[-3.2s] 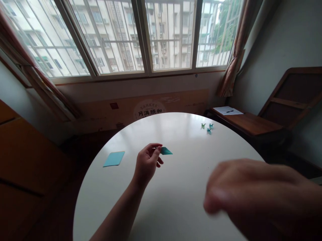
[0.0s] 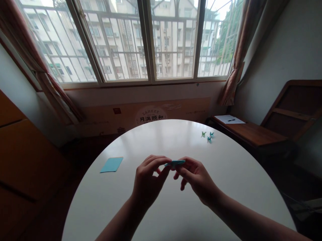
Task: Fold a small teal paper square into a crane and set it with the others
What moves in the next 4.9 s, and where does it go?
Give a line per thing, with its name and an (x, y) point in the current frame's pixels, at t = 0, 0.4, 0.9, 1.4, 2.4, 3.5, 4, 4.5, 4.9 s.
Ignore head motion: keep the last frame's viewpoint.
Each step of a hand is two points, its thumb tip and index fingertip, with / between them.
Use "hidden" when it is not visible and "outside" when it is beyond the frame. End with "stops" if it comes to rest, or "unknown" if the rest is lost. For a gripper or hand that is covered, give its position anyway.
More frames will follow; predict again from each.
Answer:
partly folded teal origami paper: (176, 163) (179, 163) (179, 163) (179, 163) (181, 163) (180, 168) stops
left hand: (171, 166)/(173, 164) (171, 167)/(173, 168) (171, 167)/(175, 166) (172, 167)/(175, 166) (177, 170)/(180, 171) (176, 171)/(177, 169) (180, 170)/(178, 172) stops
right hand: (175, 168)/(173, 169) (174, 170)/(175, 169) (175, 168)/(172, 168) (174, 170)/(173, 168) (177, 171)/(175, 169) (178, 173)/(175, 174) (177, 173)/(176, 175) (178, 171)/(174, 170) (177, 171)/(173, 172)

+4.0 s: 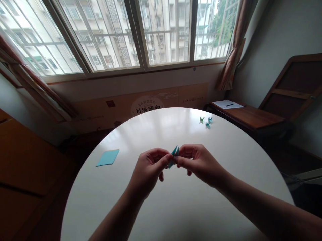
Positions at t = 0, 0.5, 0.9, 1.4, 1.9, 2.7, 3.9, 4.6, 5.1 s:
partly folded teal origami paper: (174, 155) (174, 155) (173, 156) (175, 154) (175, 154) (175, 157) (167, 153) (168, 155) (169, 156)
left hand: (175, 157)/(174, 159) (175, 157)/(174, 157) (176, 158)/(174, 158) (174, 155)/(175, 158) (178, 161)/(177, 165) (171, 153)/(173, 159) (170, 152)/(170, 155) (173, 154)/(172, 158) (173, 158)/(174, 159)
right hand: (172, 160)/(172, 162) (173, 158)/(169, 158) (173, 159)/(169, 159) (174, 157)/(171, 158) (174, 158)/(174, 160) (172, 160)/(172, 162) (174, 151)/(172, 156) (173, 153)/(172, 153) (172, 160)/(172, 157)

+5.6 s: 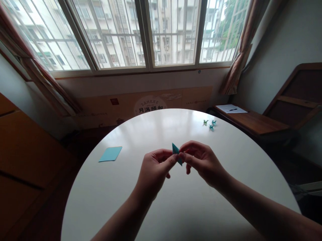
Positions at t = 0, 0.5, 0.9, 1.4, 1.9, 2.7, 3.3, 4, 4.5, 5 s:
left hand: (181, 155)/(181, 156) (180, 155)/(182, 154) (179, 153)/(180, 155) (179, 155)/(179, 154) (177, 153)/(176, 156) (177, 151)/(175, 161) (177, 155)/(177, 159) (175, 154)/(175, 159) (177, 157)/(177, 155) (175, 154)/(172, 144)
right hand: (179, 159)/(179, 155) (181, 157)/(182, 150) (181, 156)/(179, 150) (180, 156)/(178, 155) (176, 163)/(173, 160) (175, 161)/(174, 162) (177, 158)/(177, 160) (177, 156)/(180, 155) (178, 155)/(174, 152) (177, 160)/(176, 156)

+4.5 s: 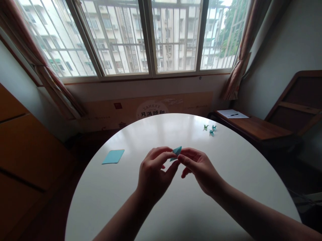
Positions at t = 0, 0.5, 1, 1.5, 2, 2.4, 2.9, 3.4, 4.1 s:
partly folded teal origami paper: (176, 153) (179, 155) (181, 154) (181, 158) (179, 158) (179, 157) (181, 156) (179, 161) (180, 161)
left hand: (177, 160)/(177, 158) (175, 157)/(172, 148) (178, 157)/(179, 158) (182, 159)/(181, 162) (181, 157)/(179, 160) (179, 156)/(177, 159) (180, 159)/(181, 161) (179, 159)/(178, 161) (178, 157)/(177, 161)
right hand: (178, 158)/(174, 155) (177, 163)/(176, 159) (179, 159)/(177, 158) (179, 162)/(179, 163) (177, 162)/(178, 163) (178, 160)/(176, 160) (179, 158)/(179, 160) (177, 164)/(174, 163) (177, 163)/(176, 164)

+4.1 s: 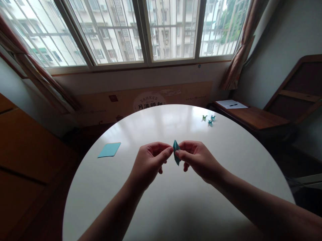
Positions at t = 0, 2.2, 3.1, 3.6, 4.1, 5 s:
partly folded teal origami paper: (176, 152) (162, 145) (163, 146) (163, 146) (165, 147) (175, 144)
left hand: (174, 148)/(173, 152) (163, 143)/(162, 146) (163, 144)/(162, 147) (164, 145)/(162, 147) (165, 146)/(163, 147) (176, 151)/(174, 152)

